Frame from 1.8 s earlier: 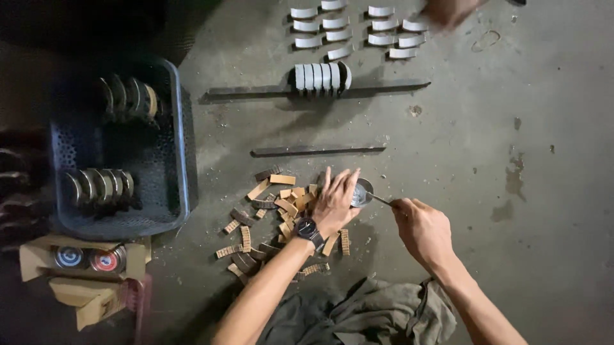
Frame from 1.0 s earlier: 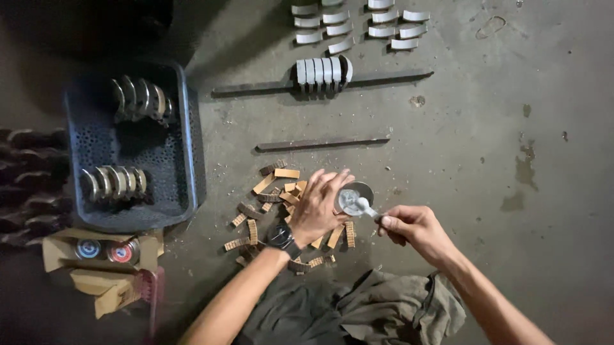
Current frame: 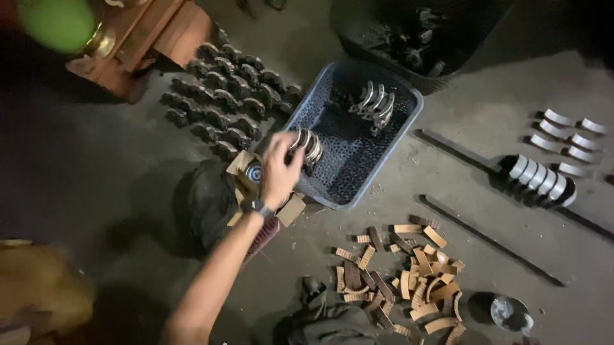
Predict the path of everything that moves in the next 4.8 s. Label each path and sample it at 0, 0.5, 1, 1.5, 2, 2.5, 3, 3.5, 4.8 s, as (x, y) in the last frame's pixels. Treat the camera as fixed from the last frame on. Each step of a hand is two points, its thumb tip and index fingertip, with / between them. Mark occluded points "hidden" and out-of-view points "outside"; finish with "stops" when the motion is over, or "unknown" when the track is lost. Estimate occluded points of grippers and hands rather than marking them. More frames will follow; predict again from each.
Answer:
small metal spatula: (541, 343) outside outside outside outside outside outside outside outside
curved metal brake shoe: hidden hidden (335, 91) (504, 341) outside outside outside outside outside
left hand: (302, 151)/(298, 140) (326, 114)/(325, 111) (332, 108)/(336, 109) outside outside outside outside outside outside
right hand: (527, 324)/(532, 328) (549, 321)/(555, 324) (562, 344)/outside outside outside outside outside outside outside

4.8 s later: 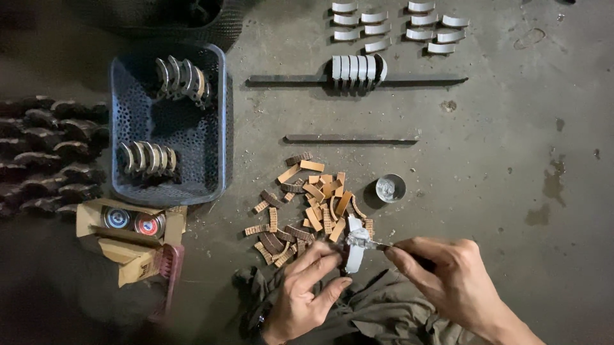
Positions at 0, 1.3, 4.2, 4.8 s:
small metal spatula: (378, 246) (454, 136) (387, 187) (361, 237)
curved metal brake shoe: (355, 245) (312, 108) (406, 72) (406, 72)
curved metal brake shoe: hidden hidden (135, 105) (338, 211)
left hand: (347, 278)/(343, 258) (312, 125)/(310, 122) (153, 135)/(162, 129) (346, 252)/(340, 234)
right hand: (394, 254)/(393, 246) (452, 151)/(449, 146) (386, 192)/(393, 183) (380, 239)/(378, 244)

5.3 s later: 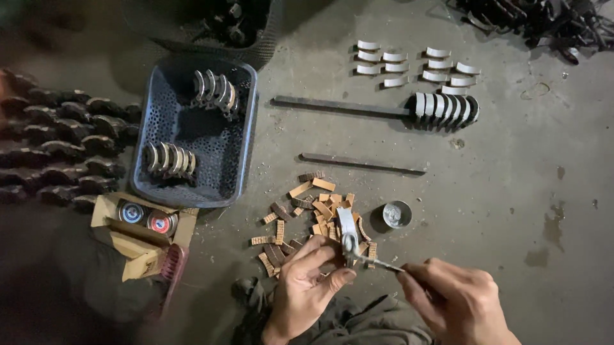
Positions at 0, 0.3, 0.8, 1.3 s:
small metal spatula: (383, 265) (379, 266) (389, 255) (429, 243)
curved metal brake shoe: (347, 233) (353, 241) (365, 264) (362, 254)
left hand: (353, 275)/(347, 260) (356, 280)/(344, 266) (358, 297)/(351, 277) (356, 291)/(353, 268)
right hand: (404, 276)/(406, 270) (393, 277)/(395, 271) (403, 263)/(402, 260) (428, 258)/(421, 255)

